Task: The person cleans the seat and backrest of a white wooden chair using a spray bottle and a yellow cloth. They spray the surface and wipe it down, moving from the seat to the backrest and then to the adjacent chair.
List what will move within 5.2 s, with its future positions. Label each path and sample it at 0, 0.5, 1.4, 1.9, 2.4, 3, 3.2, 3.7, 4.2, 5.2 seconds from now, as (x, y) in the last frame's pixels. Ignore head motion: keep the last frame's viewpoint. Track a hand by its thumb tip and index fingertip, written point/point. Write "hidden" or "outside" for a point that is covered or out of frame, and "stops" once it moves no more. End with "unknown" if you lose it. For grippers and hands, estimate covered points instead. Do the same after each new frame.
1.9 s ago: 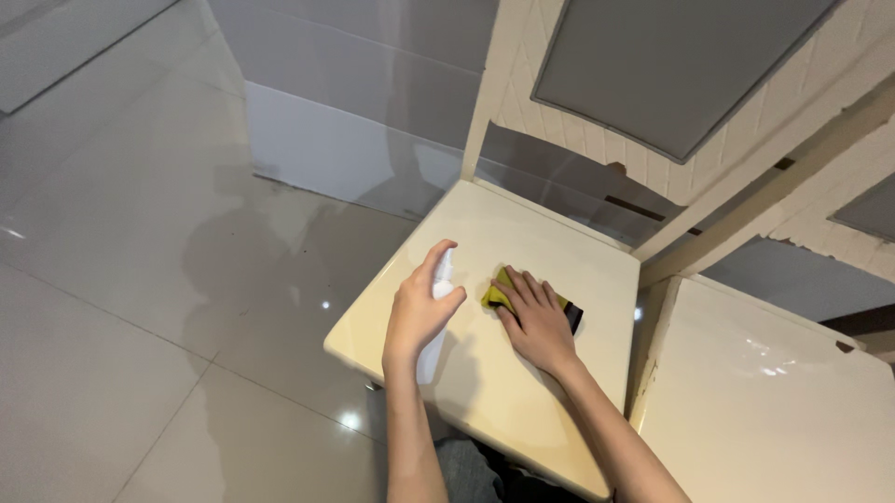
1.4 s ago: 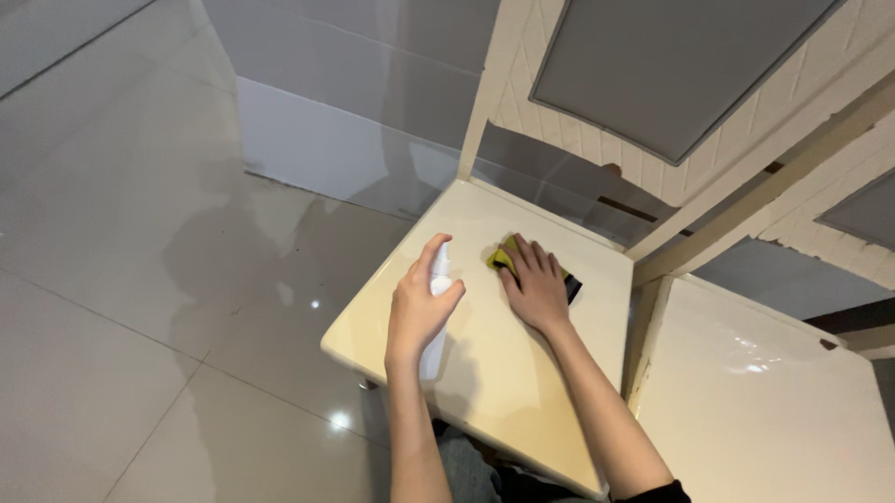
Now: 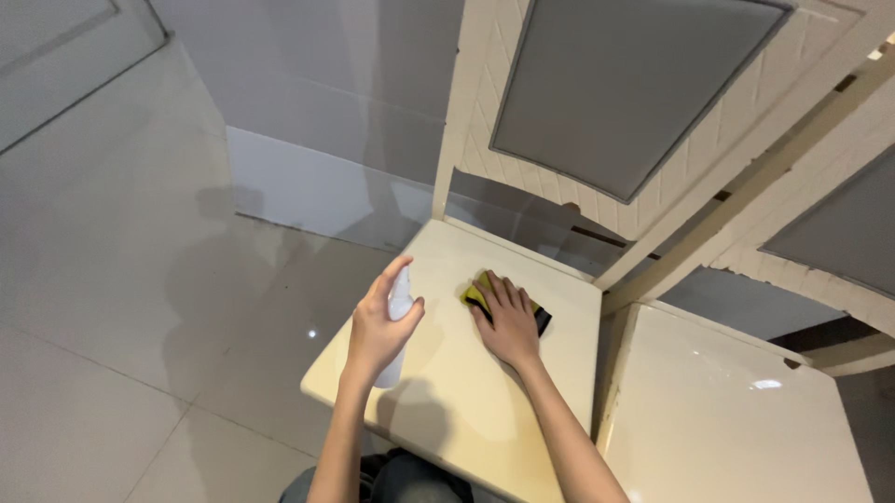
white spray bottle: (396, 326) (444, 268) (498, 141) (501, 143) (492, 139) (496, 155) (490, 166) (429, 228) (404, 246) (399, 274)
yellow cloth with black edge: (505, 303) (498, 299) (494, 307) (492, 304) (491, 304) (490, 305) (493, 302) (568, 133) (578, 31) (539, 111)
left hand: (422, 306)/(408, 260) (475, 244)/(448, 193) (518, 120)/(508, 57) (519, 121)/(512, 61) (510, 116)/(500, 47) (515, 133)/(508, 74) (508, 148)/(495, 88) (451, 204)/(425, 158) (424, 220)/(395, 178) (415, 248)/(381, 212)
right hand: (475, 312)/(479, 284) (469, 308)/(476, 277) (462, 309)/(468, 282) (461, 306)/(467, 281) (461, 306)/(467, 281) (460, 308)/(465, 283) (464, 305)/(470, 280) (537, 159)/(532, 112) (542, 68)/(527, 10) (509, 133)/(495, 87)

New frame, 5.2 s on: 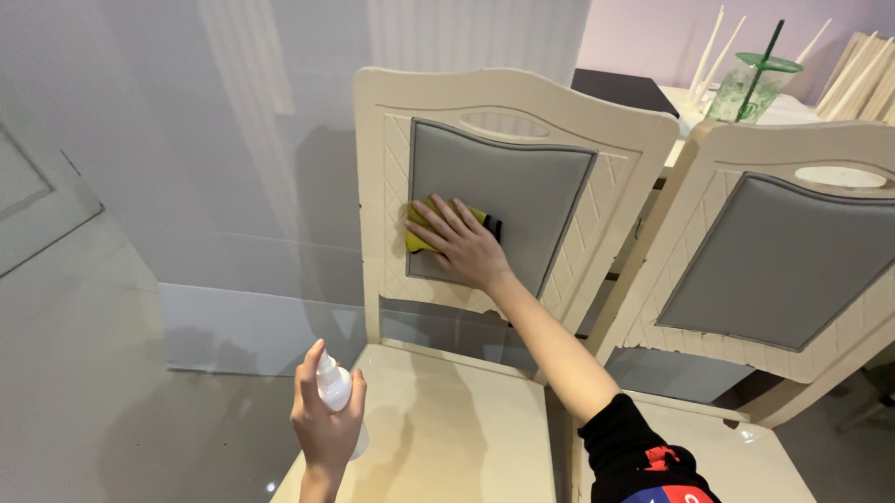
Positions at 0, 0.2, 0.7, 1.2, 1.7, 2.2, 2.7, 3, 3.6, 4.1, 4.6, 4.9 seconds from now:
white spray bottle: (341, 404) (337, 401) (335, 400) (334, 400) (331, 400) (333, 401) (329, 401) (329, 402) (330, 407) (320, 412) (307, 413) (314, 416)
yellow cloth with black edge: (447, 231) (447, 224) (461, 146) (440, 221) (441, 168) (439, 163) (433, 207) (431, 150) (423, 173) (416, 131) (415, 106) (404, 165)
left hand: (355, 373)/(316, 345) (353, 372)/(312, 343) (352, 370)/(311, 342) (350, 372)/(309, 343) (348, 374)/(307, 345) (349, 374)/(309, 346) (346, 373)/(306, 346) (346, 374)/(305, 347) (349, 377)/(306, 351) (338, 382)/(295, 356) (329, 385)/(293, 346) (335, 388)/(304, 347)
right hand: (427, 252)/(407, 218) (429, 245)/(406, 212) (438, 176)/(415, 133) (423, 242)/(400, 208) (416, 194)/(394, 157) (410, 192)/(396, 151) (412, 231)/(392, 196) (408, 175)/(385, 138) (396, 200)/(381, 160) (385, 157)/(370, 115) (383, 137)/(369, 88) (381, 192)/(357, 154)

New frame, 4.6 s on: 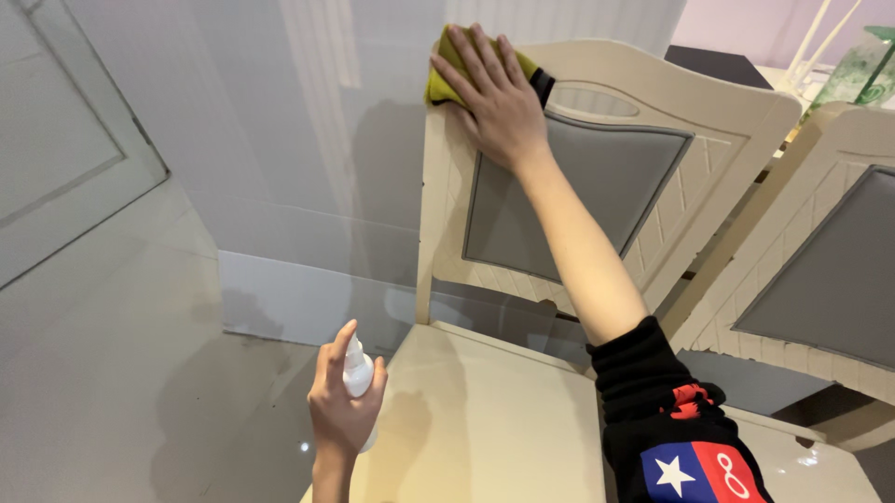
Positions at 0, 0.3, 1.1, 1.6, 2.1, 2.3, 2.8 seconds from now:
yellow cloth with black edge: (482, 73) (465, 138) (472, 81) (460, 171) (477, 104) (477, 102) (461, 177)
right hand: (445, 107)/(434, 53) (438, 167)/(417, 126) (433, 117)/(420, 69) (438, 202)/(414, 164) (445, 137)/(426, 95) (448, 129)/(428, 88) (438, 203)/(421, 166)

